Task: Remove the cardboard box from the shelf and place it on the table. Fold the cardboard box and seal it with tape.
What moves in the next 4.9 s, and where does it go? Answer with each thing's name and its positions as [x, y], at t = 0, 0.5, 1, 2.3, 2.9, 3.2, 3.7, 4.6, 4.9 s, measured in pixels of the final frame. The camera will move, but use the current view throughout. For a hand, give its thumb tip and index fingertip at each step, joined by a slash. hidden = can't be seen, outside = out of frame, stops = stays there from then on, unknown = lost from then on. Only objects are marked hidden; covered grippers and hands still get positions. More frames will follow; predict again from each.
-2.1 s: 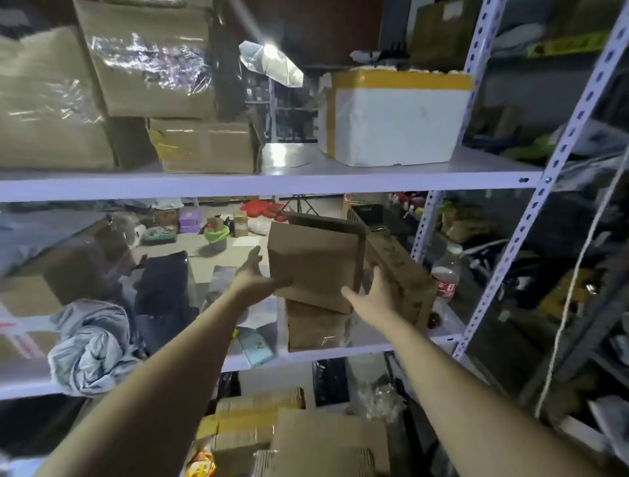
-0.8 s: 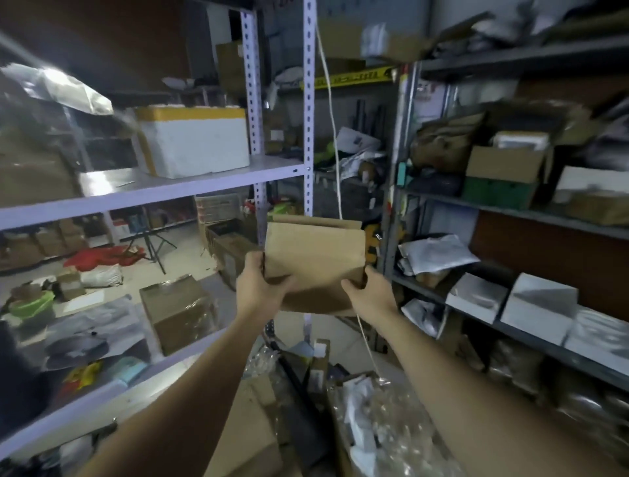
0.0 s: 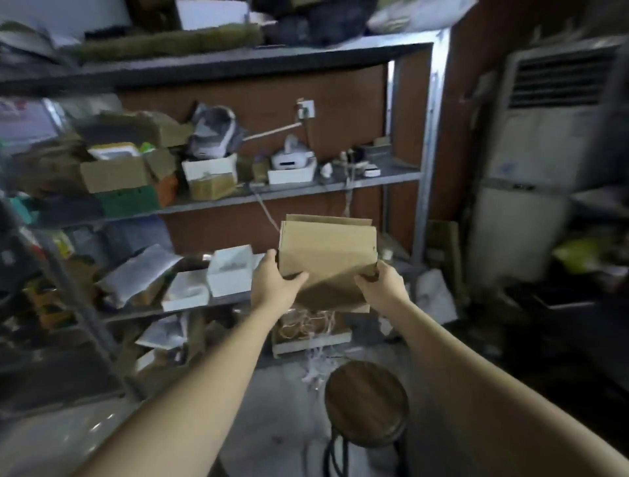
small brown cardboard box: [327, 263] [545, 291] outside outside outside outside outside outside outside
left hand: [310, 270]/[280, 252] [515, 293]/[482, 262] outside outside outside outside outside outside outside
right hand: [358, 275]/[362, 270] [590, 323]/[593, 315] outside outside outside outside outside outside outside

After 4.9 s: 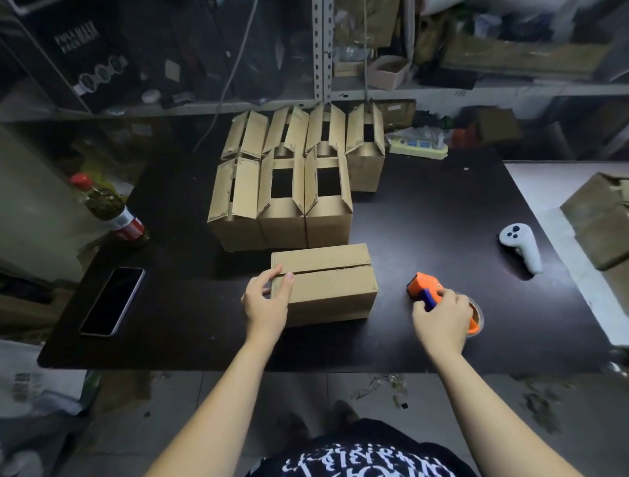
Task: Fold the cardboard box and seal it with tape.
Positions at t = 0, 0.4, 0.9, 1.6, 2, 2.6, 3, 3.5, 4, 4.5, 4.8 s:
small brown cardboard box: [322, 284] [325, 285] [336, 285] [331, 289] [331, 289] [331, 289] [331, 289] [332, 284] stops
orange and blue tape dispenser: [444, 303] [430, 294] [410, 244] [357, 241] [355, 236] [379, 244] [380, 244] [373, 229] [355, 254] [352, 259] [345, 260]
left hand: [287, 273]/[282, 264] [290, 274]/[284, 265] [302, 267]/[291, 250] [334, 202]/[342, 213] [324, 195]/[331, 198] [287, 231]/[286, 215] [308, 283]/[287, 237] [308, 281]/[284, 243] [306, 284]/[272, 251] [267, 265]/[272, 261] [259, 270]/[265, 268]
right hand: [423, 306]/[439, 301] [418, 308]/[434, 310] [405, 259]/[411, 257] [338, 274]/[366, 247] [349, 268]/[372, 247] [372, 275]/[390, 235] [377, 269]/[389, 231] [376, 252]/[381, 215] [345, 263]/[356, 236] [341, 267]/[350, 239] [336, 272]/[342, 235]

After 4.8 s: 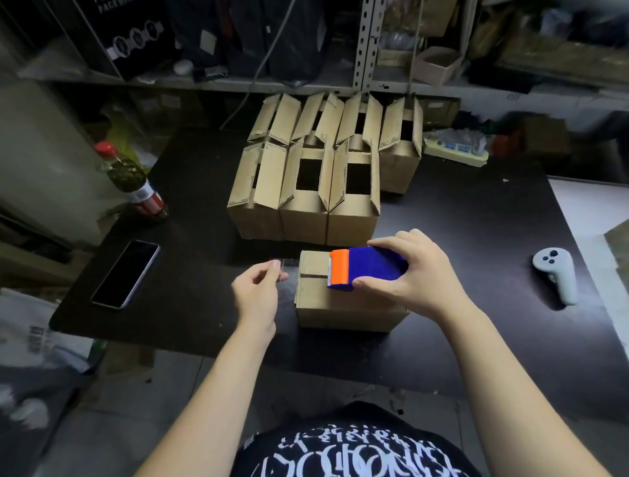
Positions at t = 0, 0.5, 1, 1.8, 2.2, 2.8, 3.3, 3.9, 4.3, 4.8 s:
small brown cardboard box: [350, 291] [350, 291] [352, 291] [355, 288] [369, 287] stops
orange and blue tape dispenser: [368, 268] [366, 267] [366, 267] [376, 268] [383, 265] [415, 265] [458, 285] [473, 291] [464, 308] [443, 305]
left hand: [275, 265]/[282, 264] [297, 274]/[290, 271] [313, 317]/[318, 249] [321, 300]/[321, 249] [331, 277]/[327, 244] [341, 282]/[325, 253] [347, 274]/[329, 253] [341, 271]/[328, 255] [340, 270]/[330, 253] [340, 271]/[332, 249]
right hand: [358, 281]/[369, 241] [356, 278]/[369, 241] [356, 278]/[368, 241] [377, 265]/[371, 243] [387, 257]/[372, 237] [414, 255]/[401, 241] [463, 285]/[450, 269] [479, 301]/[467, 279] [470, 315]/[473, 320] [439, 304]/[451, 314]

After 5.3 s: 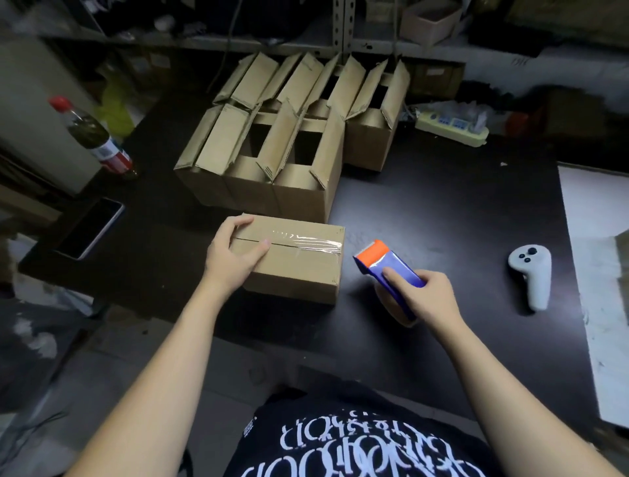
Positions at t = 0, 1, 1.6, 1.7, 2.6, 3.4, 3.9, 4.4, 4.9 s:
small brown cardboard box: [289, 258] [294, 264] [302, 262] stops
orange and blue tape dispenser: [390, 277] [358, 269] [337, 261] [330, 267] [321, 276] [371, 275] [396, 298] [397, 307] [397, 307]
left hand: [267, 242]/[254, 220] [279, 283]/[265, 255] [298, 213]/[314, 203] [304, 226]/[318, 229] [294, 230]/[302, 233] [316, 231]/[325, 227] [286, 222]/[290, 226] [267, 235]/[278, 238] [245, 255]/[251, 261]
right hand: [385, 273]/[411, 298] [348, 272]/[358, 283] [323, 294]/[349, 284] [318, 301]/[345, 290] [310, 304]/[343, 294] [369, 266]/[380, 303] [383, 311]/[389, 307] [285, 271]/[283, 237] [317, 298]/[323, 295]

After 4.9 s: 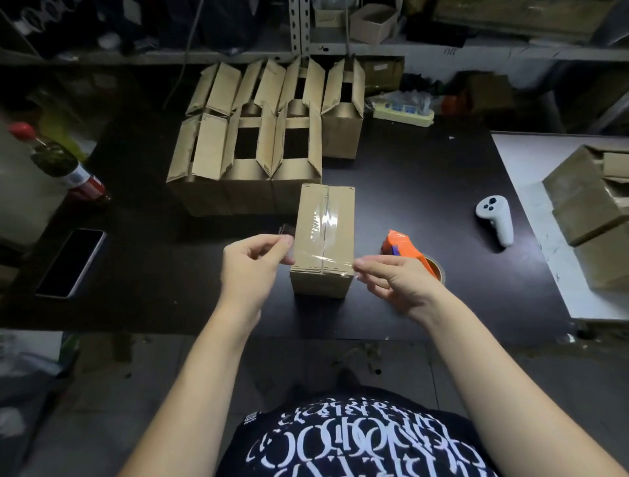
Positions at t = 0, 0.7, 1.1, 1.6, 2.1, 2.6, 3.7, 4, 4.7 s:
left hand: [287, 237]/[294, 241] [284, 257]/[290, 268] [286, 260]/[289, 277] [282, 289]/[279, 282] [283, 277]/[290, 266] [300, 275]/[298, 268] [304, 275]/[292, 275] [317, 272]/[294, 274] [322, 282]/[324, 273]
right hand: [354, 263]/[354, 262] [362, 263]/[362, 271] [356, 268]/[356, 274] [352, 295]/[352, 290] [359, 276]/[354, 265] [349, 278]/[354, 266] [340, 274]/[351, 271] [328, 273]/[354, 269] [369, 269]/[375, 259]

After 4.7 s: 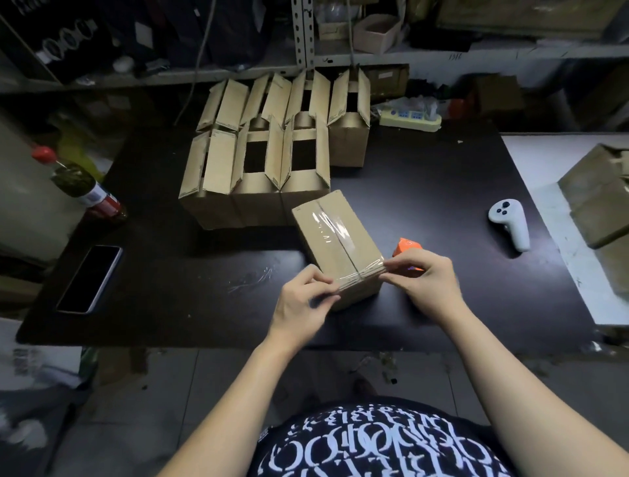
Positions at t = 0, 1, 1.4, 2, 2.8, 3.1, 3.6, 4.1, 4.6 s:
small brown cardboard box: [339, 249] [351, 260] [349, 262] [352, 261] [376, 262] stops
orange and blue tape dispenser: [416, 262] [416, 262] [416, 262] [416, 262] [446, 234] [421, 239] [415, 248] [417, 254] [420, 254]
left hand: [334, 294]/[335, 284] [309, 249]/[299, 244] [308, 265]/[294, 236] [326, 279]/[319, 260] [351, 238]/[350, 232] [375, 202]/[385, 189] [379, 218]/[385, 218] [386, 250]/[398, 224] [379, 265]/[393, 243]
right hand: [381, 279]/[386, 269] [379, 267]/[394, 239] [381, 265]/[390, 247] [382, 280]/[384, 250] [431, 253]/[443, 257] [412, 270]/[429, 259] [399, 277]/[427, 266] [399, 263]/[422, 266] [401, 265]/[419, 264]

